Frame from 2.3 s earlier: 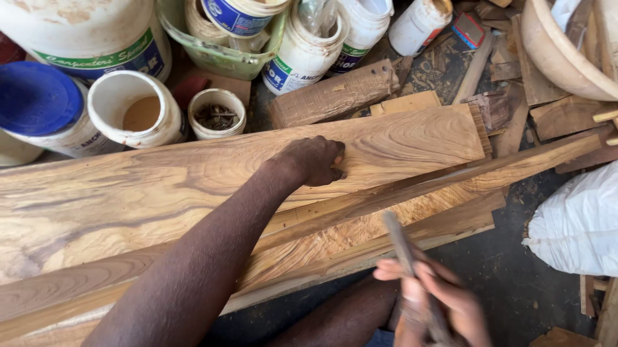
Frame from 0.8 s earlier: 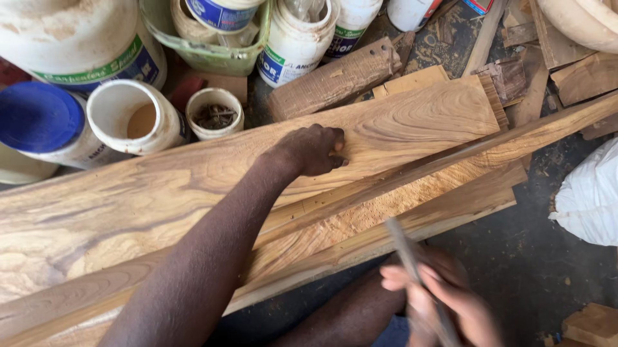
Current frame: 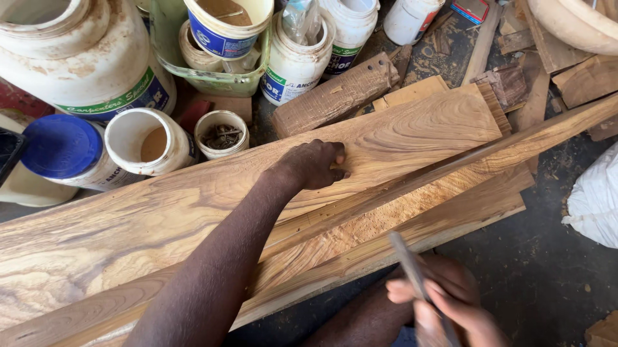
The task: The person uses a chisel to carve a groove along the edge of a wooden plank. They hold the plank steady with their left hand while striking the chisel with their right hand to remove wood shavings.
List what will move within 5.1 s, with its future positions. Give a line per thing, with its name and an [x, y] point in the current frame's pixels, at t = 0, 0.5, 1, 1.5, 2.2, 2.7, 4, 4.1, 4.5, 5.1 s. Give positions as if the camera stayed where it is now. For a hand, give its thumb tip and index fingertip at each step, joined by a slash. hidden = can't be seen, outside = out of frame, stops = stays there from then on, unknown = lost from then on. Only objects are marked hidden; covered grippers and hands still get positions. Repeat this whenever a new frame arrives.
metal chisel with wooden handle: [423, 289] [402, 291] [398, 287] [404, 282] [401, 277] [397, 279] [386, 280] [408, 278] [403, 278] [389, 279]
right hand: [423, 287]/[409, 277] [410, 259]/[390, 262] [394, 261]/[388, 262] [402, 281]/[396, 256] [411, 288]/[401, 269] [387, 278]/[383, 265] [375, 277]/[375, 261] [404, 296]/[403, 272] [397, 285]/[394, 262] [388, 274]/[375, 256]

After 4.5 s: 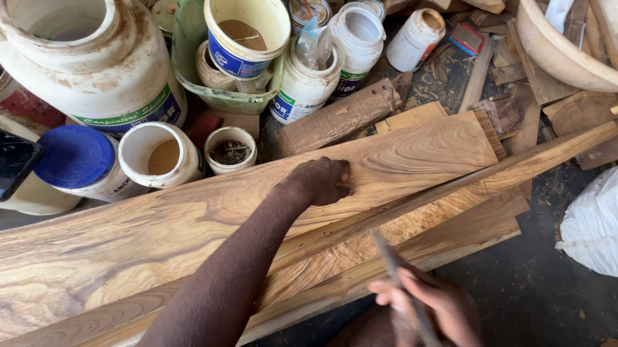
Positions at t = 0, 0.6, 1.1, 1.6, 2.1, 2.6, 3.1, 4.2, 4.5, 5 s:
metal chisel with wooden handle: [408, 294] [393, 294] [398, 295] [435, 298] [402, 300] [410, 311] [424, 320] [486, 340] [484, 340] [423, 320]
long narrow wooden plank: [336, 249] [336, 249] [336, 249] [336, 249] [336, 249] [336, 249] [365, 225] [379, 252] [359, 263] [343, 276]
left hand: [352, 194]/[343, 178] [350, 192]/[340, 178] [349, 192]/[338, 180] [349, 189]/[338, 178] [351, 188]/[341, 175] [388, 229]/[372, 175] [349, 280]/[328, 253] [391, 277]/[359, 255] [376, 265]/[361, 244] [357, 179]/[351, 163]
right hand: [401, 301]/[399, 278] [393, 289]/[379, 272] [393, 283]/[382, 284] [408, 279]/[389, 282] [411, 308]/[392, 292] [427, 300]/[421, 287] [426, 298]/[412, 283] [497, 328]/[483, 314] [499, 339]/[486, 322] [444, 318]/[436, 306]

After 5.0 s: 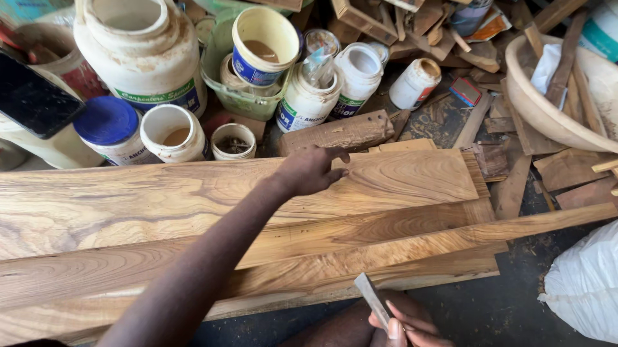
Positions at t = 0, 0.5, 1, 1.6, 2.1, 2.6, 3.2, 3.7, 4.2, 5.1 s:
metal chisel with wooden handle: [380, 310] [434, 302] [369, 307] [369, 318] [366, 318] [370, 303] [366, 297] [341, 292] [377, 297] [395, 306]
left hand: [345, 173]/[343, 161] [337, 189]/[345, 168] [340, 186]/[343, 166] [341, 189]/[343, 170] [342, 192]/[343, 174] [342, 195]/[343, 177] [342, 195]/[343, 177] [343, 195]/[344, 177] [341, 195]/[341, 178] [338, 195]/[339, 178]
right hand: [400, 311]/[395, 300] [433, 294]/[416, 281] [377, 314]/[365, 298] [370, 325]/[372, 315] [375, 313]/[362, 301] [388, 314]/[373, 297] [367, 301]/[361, 282] [348, 287]/[349, 271] [389, 303]/[385, 277] [395, 313]/[375, 307]

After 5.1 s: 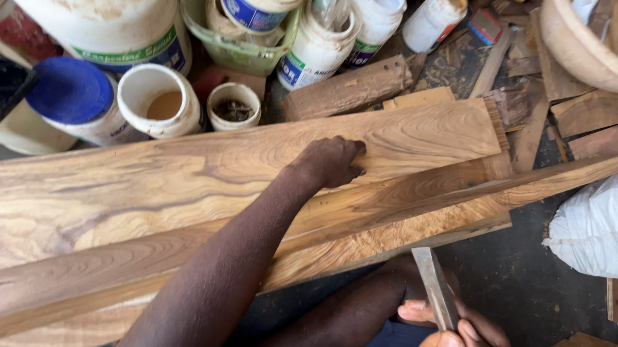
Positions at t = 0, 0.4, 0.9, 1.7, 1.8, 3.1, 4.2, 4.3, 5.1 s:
metal chisel with wooden handle: [436, 294] [437, 299] [396, 302] [414, 297] [389, 298] [396, 294] [398, 303] [403, 301] [406, 299]
right hand: [440, 303]/[413, 294] [438, 307]/[409, 289] [407, 299]/[398, 289] [409, 283]/[381, 275] [386, 289]/[375, 275] [383, 284]/[387, 276] [403, 294]/[393, 270] [403, 283]/[381, 271] [403, 280]/[386, 261]

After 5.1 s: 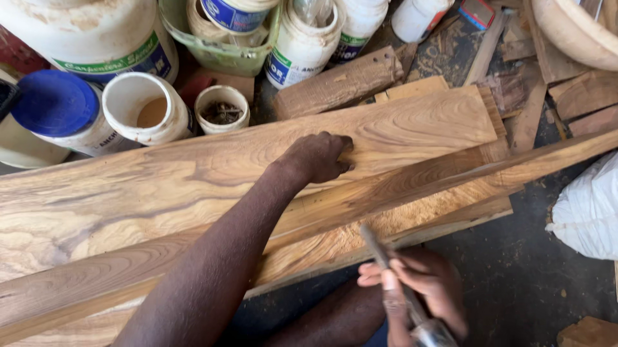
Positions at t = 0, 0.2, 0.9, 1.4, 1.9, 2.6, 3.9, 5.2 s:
metal chisel with wooden handle: [404, 289] [425, 282] [432, 282] [401, 291] [404, 293] [405, 286] [399, 289] [396, 298]
long narrow wooden plank: [334, 237] [334, 237] [334, 237] [334, 237] [334, 237] [334, 237] [334, 237] [346, 267]
left hand: [349, 170]/[347, 148] [349, 170]/[347, 146] [349, 169]/[344, 148] [350, 170]/[346, 150] [348, 172]/[344, 152] [347, 168]/[343, 148] [347, 161]/[341, 143] [272, 294]/[278, 265]
right hand: [399, 270]/[383, 253] [431, 274]/[400, 262] [431, 265]/[415, 245] [401, 285]/[392, 268] [391, 280]/[387, 271] [395, 278]/[386, 262] [389, 270]/[380, 263] [421, 270]/[440, 259]

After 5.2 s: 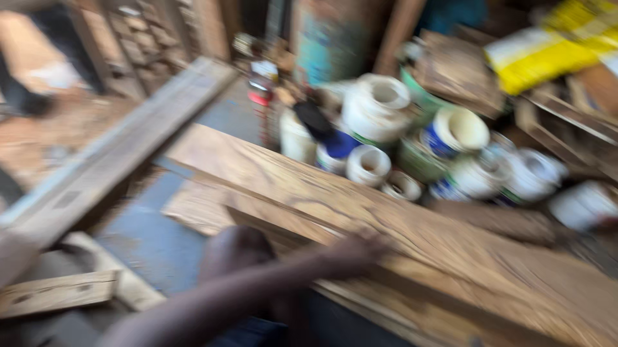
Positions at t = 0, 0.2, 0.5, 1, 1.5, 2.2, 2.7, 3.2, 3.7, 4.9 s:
metal chisel with wooden handle: [463, 343] [462, 346] outside outside [448, 344] [461, 339] outside outside outside [465, 337]
long narrow wooden plank: [435, 289] [414, 263] [446, 281] [434, 264] [426, 266] [421, 270] stops
left hand: [378, 265]/[395, 249] [317, 242]/[319, 215] [353, 253]/[354, 228] [382, 249]/[368, 227] [387, 258]/[373, 236] [460, 229]/[470, 215] [468, 238]/[483, 216] [466, 242]/[480, 223] [466, 240]/[476, 223] [463, 238]/[472, 226]
right hand: [497, 329]/[520, 340] outside outside [483, 343]/[496, 345] [449, 321]/[456, 318] [464, 336]/[465, 334] outside outside outside/[455, 344] [472, 321]/[453, 325]

